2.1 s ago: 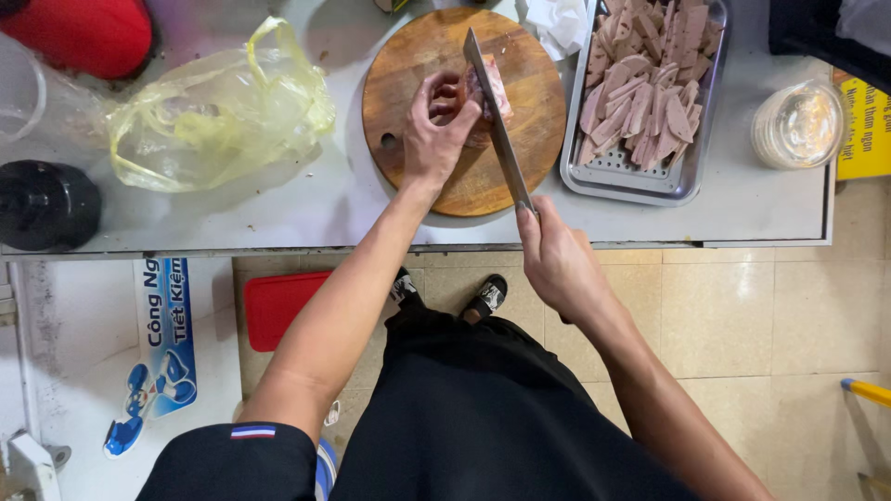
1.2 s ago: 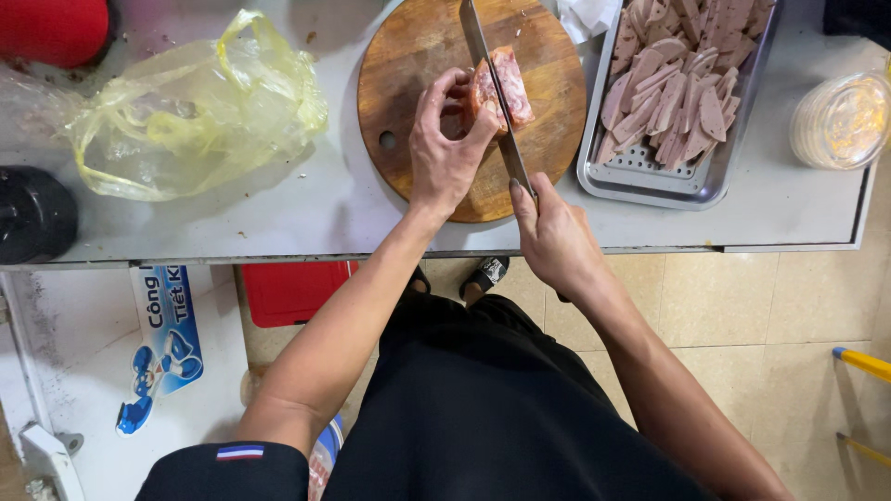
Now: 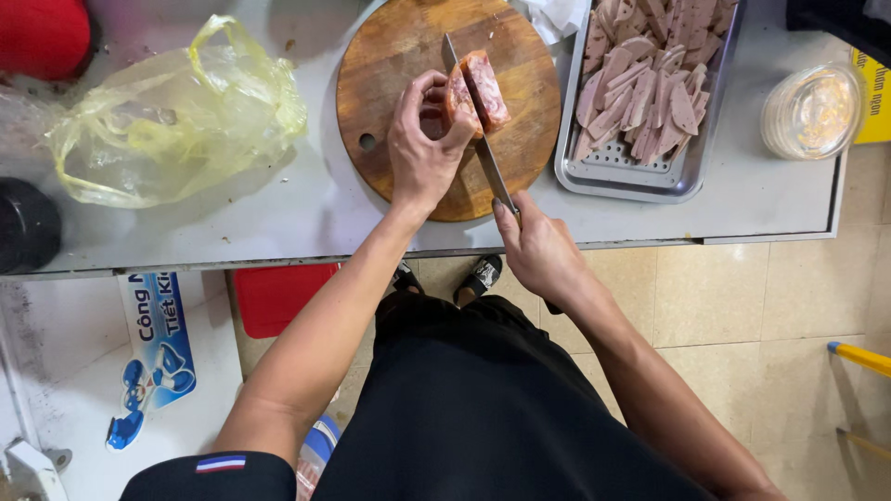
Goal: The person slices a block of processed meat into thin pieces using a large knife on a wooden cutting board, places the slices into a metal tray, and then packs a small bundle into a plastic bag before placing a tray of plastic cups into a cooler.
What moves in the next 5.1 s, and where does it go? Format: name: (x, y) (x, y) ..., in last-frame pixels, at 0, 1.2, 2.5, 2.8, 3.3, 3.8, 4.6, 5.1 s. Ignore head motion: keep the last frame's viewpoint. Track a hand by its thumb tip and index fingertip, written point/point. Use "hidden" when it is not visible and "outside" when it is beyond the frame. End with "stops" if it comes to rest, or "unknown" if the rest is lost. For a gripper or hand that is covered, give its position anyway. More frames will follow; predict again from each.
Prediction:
steel cleaver with wooden handle: (484, 153) (536, 123) (577, 125) (510, 122) (498, 131) (519, 140) (526, 159) (480, 177)
orange-skinned meat block half: (461, 100) (442, 124) (390, 167) (91, 154) (206, 94) (173, 115) stops
orange-skinned meat block half: (487, 89) (487, 89) (487, 89) (487, 89) (487, 89) (487, 89) (431, 141) (423, 136)
left hand: (471, 110)/(445, 81) (419, 123)/(399, 103) (399, 192)/(399, 103) (123, 155)/(134, 98) (204, 82)/(179, 26) (374, 104)/(355, 82) (431, 177)/(415, 123) (431, 165)/(428, 116)
right hand: (497, 206)/(505, 207) (558, 157)/(553, 185) (575, 176)/(572, 192) (513, 172)/(514, 188) (501, 180)/(505, 199) (517, 198)/(519, 212) (535, 223)/(537, 198) (503, 244)/(516, 206)

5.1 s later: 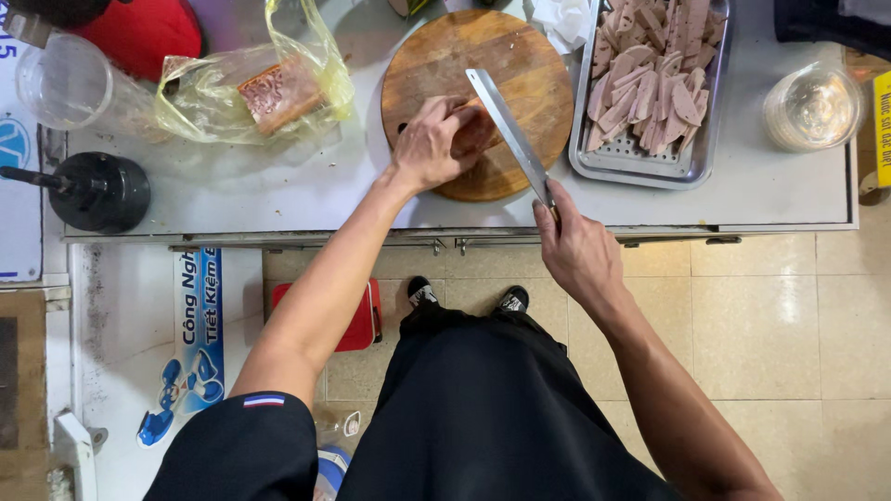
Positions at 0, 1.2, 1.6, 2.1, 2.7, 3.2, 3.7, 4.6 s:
steel cleaver with wooden handle: (519, 150) (499, 140) (484, 115) (501, 152) (496, 138) (488, 120) (506, 143) (510, 158)
right hand: (539, 208)/(551, 180) (527, 189)/(531, 166) (510, 161)/(515, 138) (533, 201)/(538, 181) (520, 182)/(526, 162) (517, 163)/(518, 148) (538, 192)/(539, 174) (537, 202)/(540, 185)

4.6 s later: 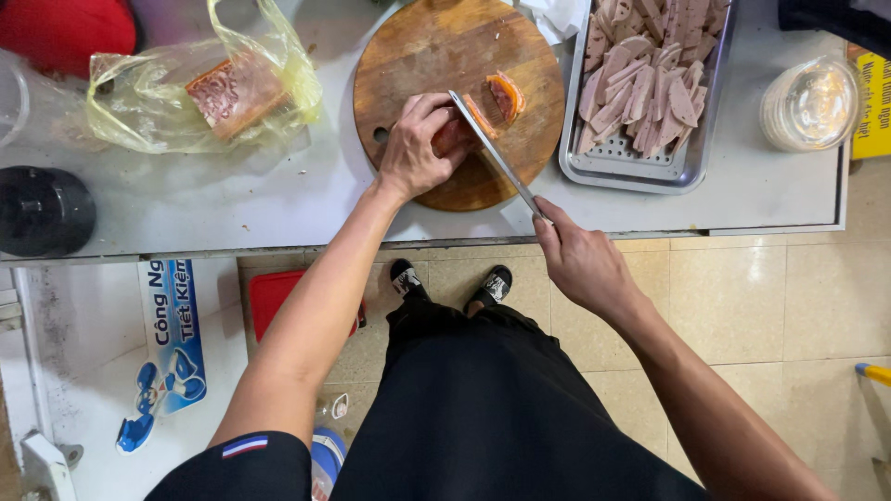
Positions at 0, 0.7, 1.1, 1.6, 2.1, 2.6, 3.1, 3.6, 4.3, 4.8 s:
steel cleaver with wooden handle: (508, 170) (495, 158) (501, 171) (505, 169) (507, 157) (490, 157) (477, 131) (490, 141) (498, 163) (499, 178)
orange-skinned meat block half: (454, 129) (452, 132) (451, 135) (454, 135) (453, 136) (448, 136) (451, 134) (455, 132) (454, 147) (454, 148)
left hand: (468, 146)/(460, 114) (463, 146)/(459, 105) (467, 150)/(458, 109) (462, 159)/(458, 114) (460, 161)/(456, 117) (464, 149)/(457, 112) (466, 155)/(454, 113) (464, 154)/(454, 109) (456, 175)/(460, 123) (461, 168)/(460, 121)
right hand: (537, 221)/(539, 197) (530, 217)/(531, 191) (532, 226)/(536, 201) (535, 223)/(534, 198) (540, 208)/(538, 187) (525, 214)/(526, 190) (510, 184)/(510, 163) (520, 194)/(522, 172) (526, 206)/(524, 189) (529, 239)/(529, 215)

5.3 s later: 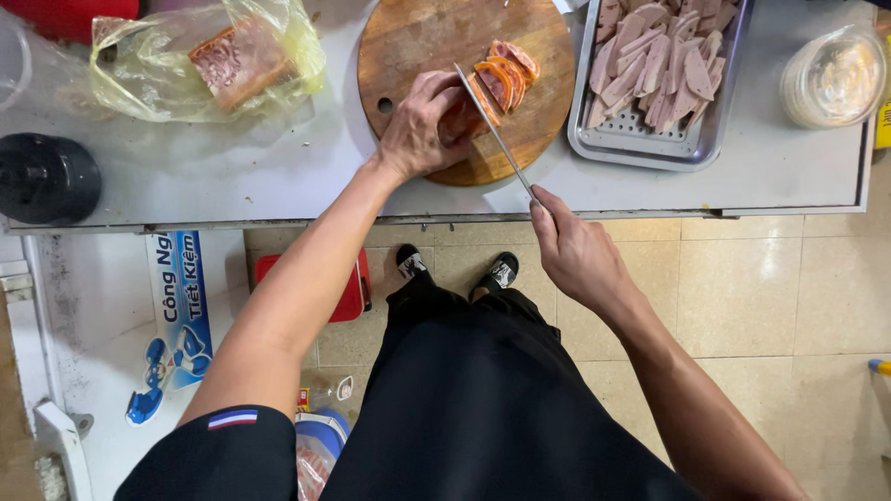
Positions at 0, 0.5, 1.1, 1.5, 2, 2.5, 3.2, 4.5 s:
steel cleaver with wooden handle: (507, 150) (505, 142) (517, 124) (492, 131) (476, 108) (478, 101) (504, 142) (478, 103)
right hand: (537, 210)/(538, 189) (533, 201)/(536, 181) (545, 172)/(543, 155) (524, 189)/(524, 168) (506, 164)/(506, 149) (506, 159)/(506, 143) (534, 197)/(536, 181) (508, 158)/(507, 144)

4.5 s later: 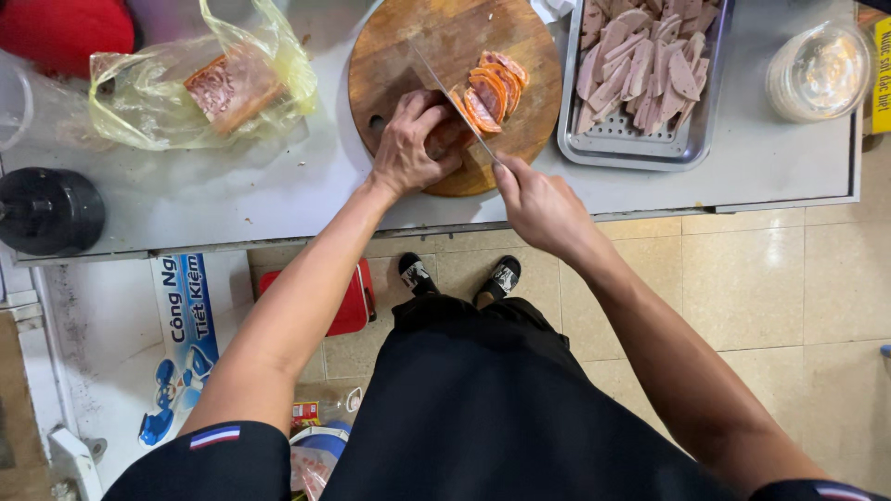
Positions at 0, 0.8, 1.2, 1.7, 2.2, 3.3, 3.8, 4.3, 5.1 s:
steel cleaver with wooden handle: (469, 120) (504, 162) (495, 158) (481, 156) (479, 144) (496, 155) (492, 143) (521, 140) (495, 175)
right hand: (501, 173)/(500, 158) (543, 217)/(540, 199) (530, 218)/(528, 196) (518, 217)/(521, 193) (513, 203)/(512, 183) (536, 212)/(531, 197) (523, 190)/(519, 177) (552, 194)/(539, 219) (527, 229)/(528, 207)

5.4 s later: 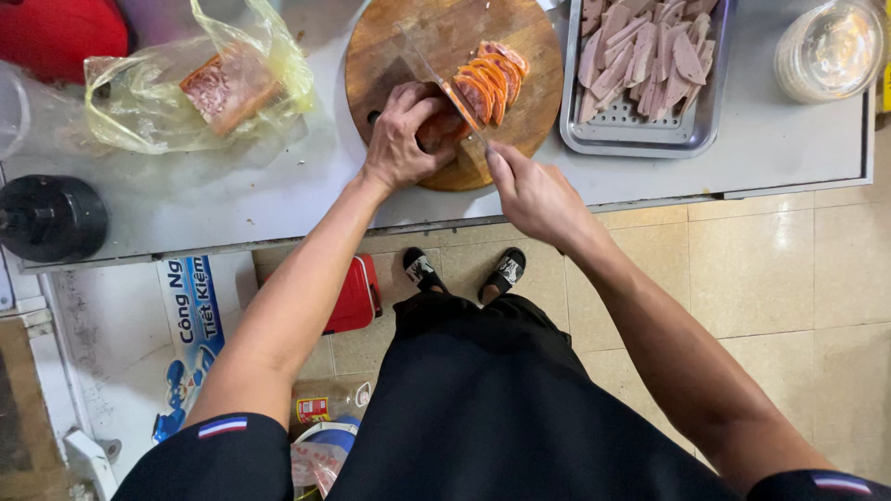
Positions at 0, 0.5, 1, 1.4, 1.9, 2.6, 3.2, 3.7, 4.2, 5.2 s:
steel cleaver with wooden handle: (459, 106) (470, 119) (501, 129) (479, 145) (451, 105) (477, 131) (477, 144) (491, 166) (465, 132) (497, 159)
right hand: (495, 160)/(494, 147) (500, 171)/(499, 156) (535, 193)/(532, 175) (518, 204)/(516, 181) (489, 162)/(488, 143) (517, 190)/(515, 172) (515, 203)/(517, 181) (525, 220)/(526, 198) (507, 189)/(506, 175) (537, 208)/(532, 193)

